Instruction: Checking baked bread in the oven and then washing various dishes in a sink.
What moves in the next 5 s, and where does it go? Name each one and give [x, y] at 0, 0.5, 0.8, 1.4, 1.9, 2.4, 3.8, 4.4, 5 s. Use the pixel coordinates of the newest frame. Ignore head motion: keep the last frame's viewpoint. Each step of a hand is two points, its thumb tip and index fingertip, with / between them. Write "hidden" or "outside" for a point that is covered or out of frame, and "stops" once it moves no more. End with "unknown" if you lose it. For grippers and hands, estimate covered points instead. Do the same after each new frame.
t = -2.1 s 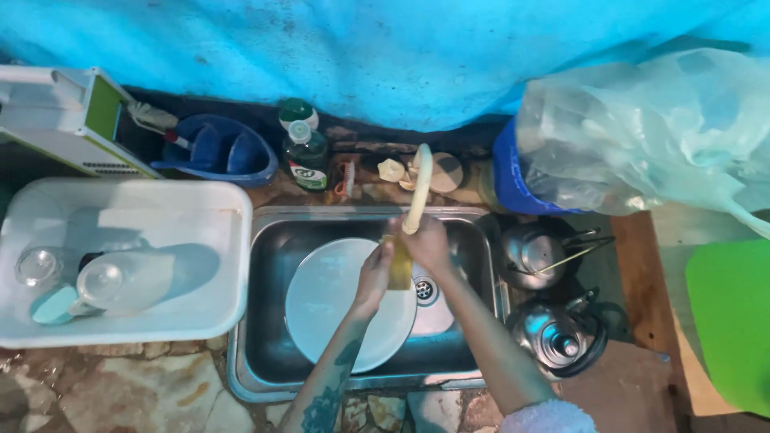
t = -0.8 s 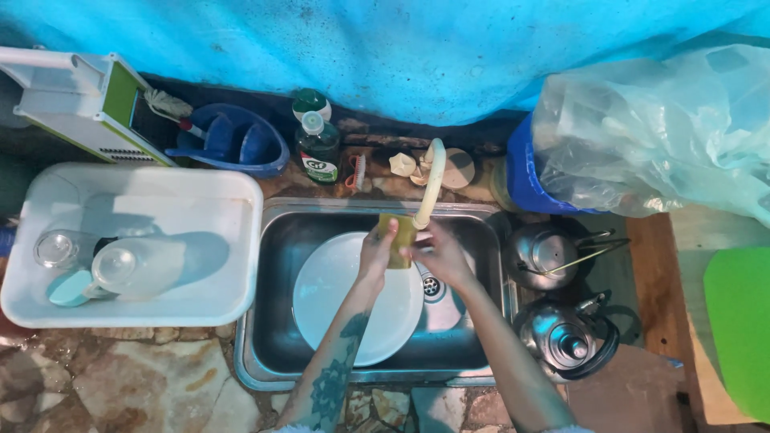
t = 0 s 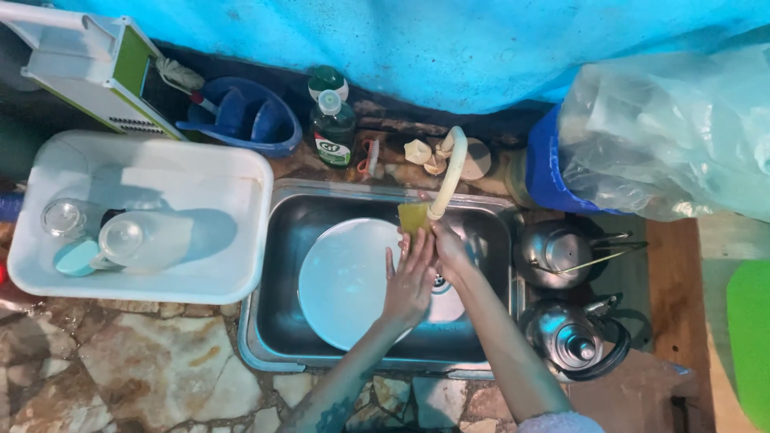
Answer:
yellow dish sponge: [414, 218] [417, 209] [401, 223] [436, 270] hidden hidden [409, 250] [404, 224] [367, 246]
large white bowl with floral pattern: [359, 284] [359, 284] [359, 284] [367, 284] [372, 296] [346, 283] [405, 266] [407, 280] [415, 272]
left hand: [433, 264]/[426, 230] [423, 242]/[407, 213] [389, 306]/[398, 296] [318, 312]/[309, 287] [328, 295]/[317, 254] [388, 260]/[364, 217] [347, 256]/[346, 233] [355, 248]/[368, 230] [340, 255]/[359, 246]
right hand: [431, 214]/[417, 209] [421, 215]/[417, 204] [398, 231]/[395, 214] [417, 274]/[438, 257] [405, 319]/[403, 315] [386, 312]/[388, 301] [402, 258]/[403, 260] [411, 234]/[410, 230] [357, 260]/[356, 257]

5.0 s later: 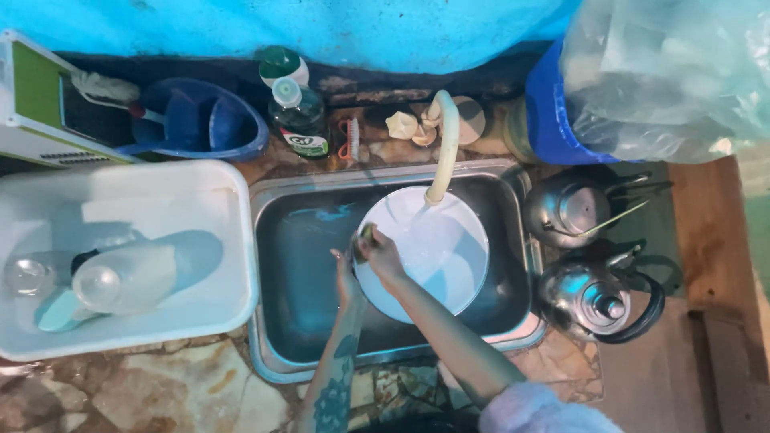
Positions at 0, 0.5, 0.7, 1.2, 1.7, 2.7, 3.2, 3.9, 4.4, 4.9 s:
yellow dish sponge: [366, 235] [388, 302] [469, 270] [397, 207] [451, 224] [438, 232] [443, 251] [433, 214] [398, 195] [391, 199]
large white bowl with floral pattern: [421, 254] [422, 256] [420, 254] [418, 276] [407, 276] [391, 277] [384, 281] [369, 272] [383, 260] [389, 259]
left hand: [339, 249]/[357, 234] [368, 237]/[365, 218] [368, 234]/[365, 214] [380, 232]/[384, 217] [353, 254]/[351, 241] [347, 244]/[343, 230] [333, 259]/[335, 239] [317, 292]/[307, 289] [334, 289]/[331, 281] [337, 281]/[329, 277]
right hand: [358, 251]/[357, 248] [404, 314]/[384, 299] [468, 278]/[455, 275] [405, 220]/[391, 199] [443, 233]/[455, 221] [431, 238]/[434, 221] [432, 259]/[437, 244] [454, 215]/[439, 209] [399, 187]/[389, 178] [382, 187]/[390, 192]

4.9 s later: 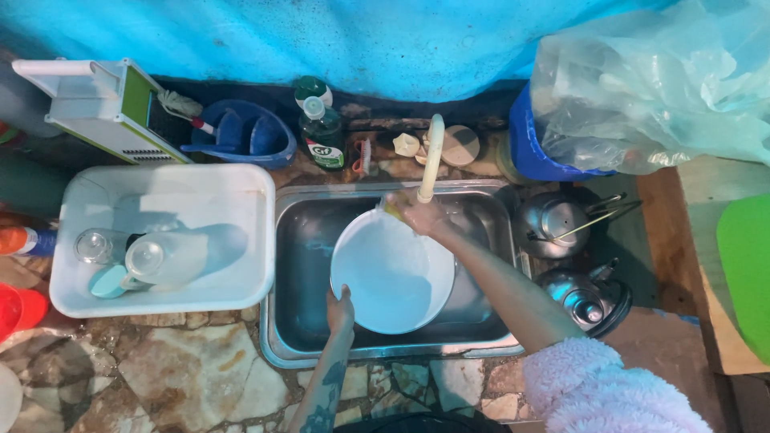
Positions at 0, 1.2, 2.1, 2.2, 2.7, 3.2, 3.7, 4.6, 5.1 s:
yellow dish sponge: [395, 208] [400, 230] [402, 215] [403, 218] [457, 141] stops
large white bowl with floral pattern: [392, 271] [391, 272] [396, 270] [394, 270] [392, 273] [411, 278] [410, 297] [387, 269] [405, 246]
left hand: [344, 286]/[337, 283] [398, 234]/[390, 225] [366, 279]/[361, 258] [351, 283]/[338, 263] [345, 302]/[340, 286] [366, 318]/[370, 319] [353, 324]/[357, 324] [330, 266]/[331, 233] [350, 244]/[345, 240]
right hand: [387, 197]/[395, 204] [400, 212]/[408, 207] [399, 215]/[398, 216] [401, 219]/[403, 220] [449, 157]/[471, 130] [449, 219]/[459, 229] [459, 209]/[468, 196] [413, 226]/[429, 227] [445, 290]/[447, 274]

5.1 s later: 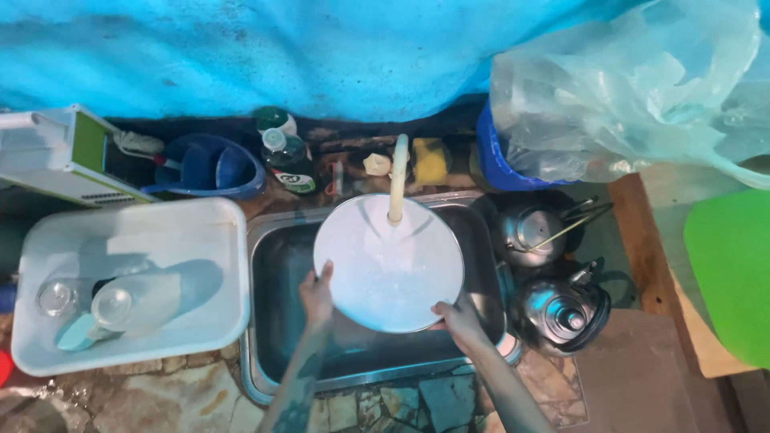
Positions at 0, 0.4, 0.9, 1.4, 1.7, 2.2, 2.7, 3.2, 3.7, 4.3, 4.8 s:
large white bowl with floral pattern: [389, 263] [415, 261] [374, 276] [407, 268] [402, 294] [425, 274] [380, 258] [407, 249] [396, 248] [356, 286] [379, 296]
left hand: [333, 266]/[328, 262] [391, 296]/[389, 287] [336, 300]/[338, 269] [401, 249]/[409, 223] [399, 234]/[402, 230] [385, 239]/[400, 244] [309, 265]/[328, 262] [332, 248]/[352, 244] [333, 268]/[351, 261] [282, 313]/[299, 297] [328, 315]/[328, 317]
right hand: [432, 306]/[433, 289] [448, 315]/[460, 289] [428, 240]/[421, 237] [434, 250]/[428, 242] [419, 280]/[416, 261] [456, 296]/[447, 275] [450, 265]/[442, 252] [475, 260]/[471, 241] [457, 237]/[457, 227] [407, 230]/[394, 246] [419, 248]/[410, 227]

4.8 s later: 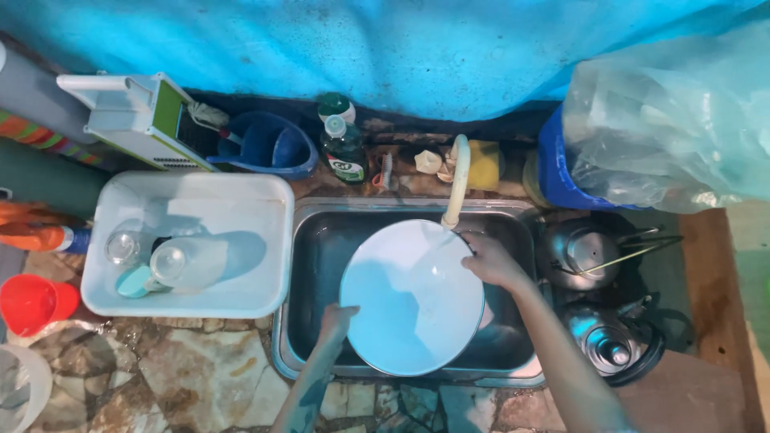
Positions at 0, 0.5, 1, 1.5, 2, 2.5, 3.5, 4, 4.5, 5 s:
large white bowl with floral pattern: [411, 297] [434, 316] [400, 280] [407, 279] [416, 280] [416, 285] [418, 315] [413, 297] [407, 252] [445, 253]
left hand: [358, 307]/[357, 309] [375, 283]/[376, 274] [340, 282]/[325, 266] [436, 255]/[435, 245] [460, 320]/[464, 289] [430, 344]/[430, 326] [364, 272]/[365, 268] [360, 274]/[359, 267] [352, 278]/[341, 254] [439, 291]/[438, 285]
right hand: [461, 257]/[454, 234] [405, 261]/[408, 252] [460, 296]/[455, 273] [462, 316]/[473, 269] [473, 312]/[485, 277] [469, 313]/[481, 269] [420, 254]/[429, 239] [420, 239]/[436, 230] [429, 302]/[427, 290] [486, 311]/[508, 272]

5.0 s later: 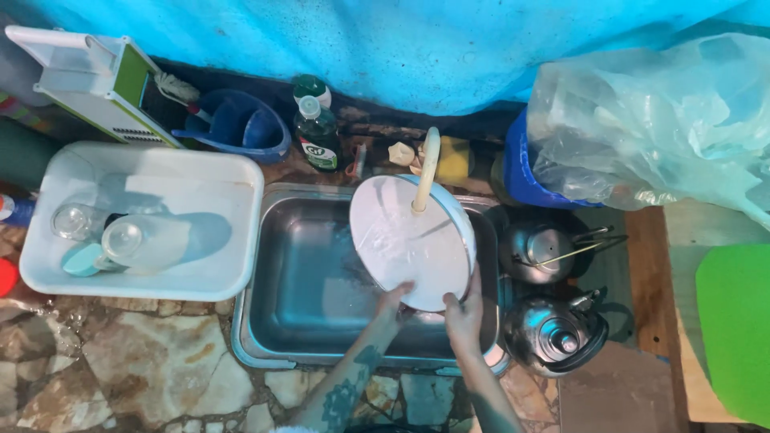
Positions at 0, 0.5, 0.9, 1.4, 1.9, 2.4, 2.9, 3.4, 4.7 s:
large white bowl with floral pattern: [413, 243] [384, 258] [390, 281] [376, 253] [401, 254] [399, 257] [390, 263] [389, 263] [359, 256]
left hand: [406, 282]/[406, 276] [331, 296]/[320, 260] [335, 294]/[330, 253] [327, 295]/[312, 251] [367, 287]/[362, 271] [403, 282]/[407, 276] [396, 266]/[400, 247] [366, 269]/[375, 246] [301, 292]/[292, 238]
right hand: [448, 297]/[471, 260] [427, 235]/[445, 240] [383, 223]/[379, 218] [408, 258]/[427, 252] [436, 305]/[442, 285] [435, 308]/[435, 298] [432, 314]/[433, 296] [431, 312]/[431, 295] [402, 245]/[412, 248]

